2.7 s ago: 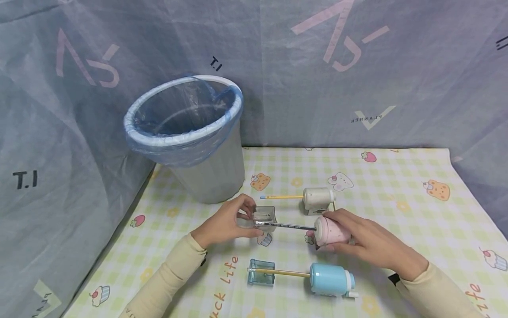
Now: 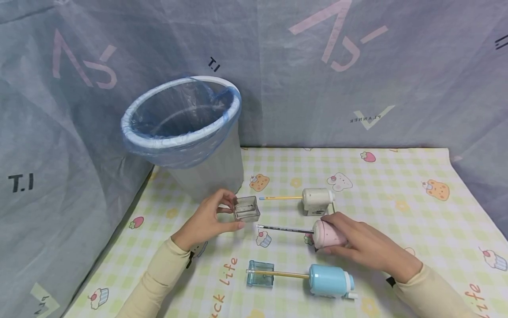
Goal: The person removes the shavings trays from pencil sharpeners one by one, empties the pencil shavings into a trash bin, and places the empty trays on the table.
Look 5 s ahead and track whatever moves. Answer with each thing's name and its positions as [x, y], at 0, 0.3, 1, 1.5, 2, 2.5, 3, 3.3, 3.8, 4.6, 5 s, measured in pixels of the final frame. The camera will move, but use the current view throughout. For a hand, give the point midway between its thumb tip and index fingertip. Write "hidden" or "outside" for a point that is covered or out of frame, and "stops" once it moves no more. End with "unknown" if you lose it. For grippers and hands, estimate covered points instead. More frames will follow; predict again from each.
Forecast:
clear gray shavings tray: [247, 208] [246, 208] [246, 208] [245, 206] [240, 204] [227, 195] [199, 175] [170, 155] [140, 131] [130, 82] [142, 68]
left hand: [241, 213] [241, 213] [240, 213] [238, 210] [233, 208] [216, 199] [186, 175] [156, 158] [123, 135] [115, 87] [128, 74]

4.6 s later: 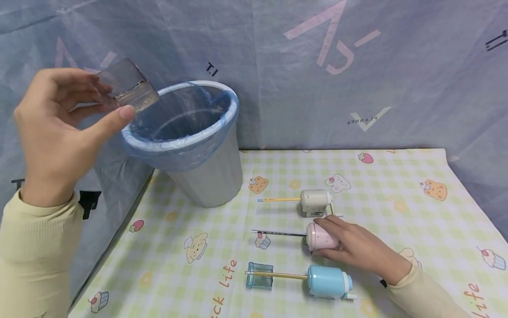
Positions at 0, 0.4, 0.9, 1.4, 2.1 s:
clear gray shavings tray: [129, 87] [141, 74] [147, 70] [156, 75] [166, 83]
left hand: [115, 92] [127, 79] [134, 75] [145, 78] [156, 85]

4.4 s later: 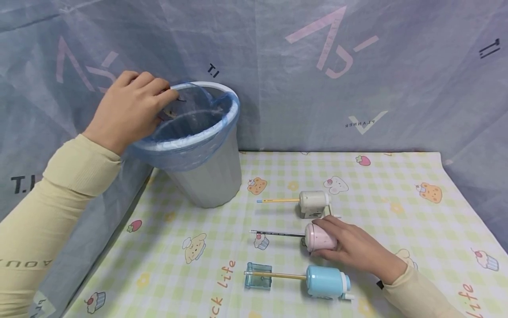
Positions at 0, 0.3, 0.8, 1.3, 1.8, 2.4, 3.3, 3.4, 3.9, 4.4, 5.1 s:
clear gray shavings tray: [171, 109] [171, 111] [175, 115] [181, 119] [184, 118] [175, 116] [158, 96] [160, 98] [163, 102] [173, 111] [190, 144]
left hand: [165, 103] [167, 105] [173, 103] [180, 108] [183, 113] [176, 105] [150, 99] [150, 102] [157, 98] [164, 113] [183, 147]

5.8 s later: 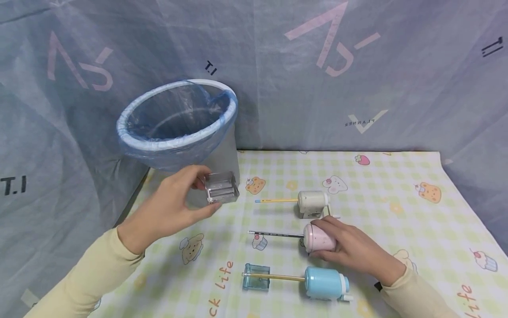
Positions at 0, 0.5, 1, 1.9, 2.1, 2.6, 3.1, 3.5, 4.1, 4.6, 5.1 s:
clear gray shavings tray: [221, 188] [231, 202] [236, 214] [237, 221] [238, 221] [241, 224] [246, 230] [253, 234] stops
left hand: [214, 190] [227, 205] [233, 215] [233, 223] [235, 224] [237, 227] [243, 233] [249, 236] stops

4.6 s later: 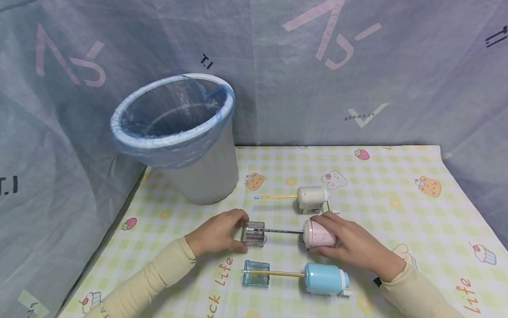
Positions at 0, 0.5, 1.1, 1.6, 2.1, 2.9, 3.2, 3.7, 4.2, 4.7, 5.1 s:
left hand: [249, 237] [249, 236] [250, 237] [246, 232] [240, 225] [239, 213] [240, 214] [241, 216] [245, 218] [248, 220] [249, 220]
right hand: [311, 238] [311, 237] [311, 237] [312, 236] [317, 231] [327, 187] [317, 189] [311, 193] [311, 198] stops

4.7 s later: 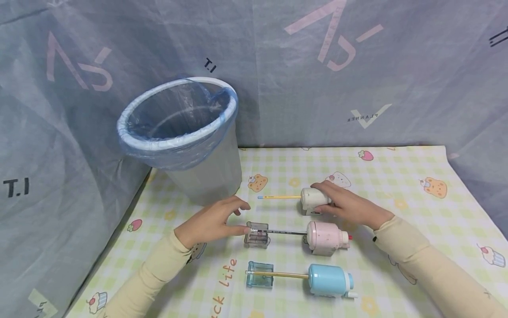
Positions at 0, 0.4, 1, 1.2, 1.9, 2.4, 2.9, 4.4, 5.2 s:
white sharpener with yellow pencil: [316, 200] [317, 199] [323, 194] [325, 194] [325, 196] [322, 196] [318, 197] stops
left hand: [251, 220] [252, 221] [256, 219] [258, 218] [271, 213] [286, 209] [298, 204] [310, 209] [310, 208]
right hand: [314, 200] [316, 199] [323, 197] [325, 197] [325, 195] [322, 196] [319, 197] [317, 200] [316, 201]

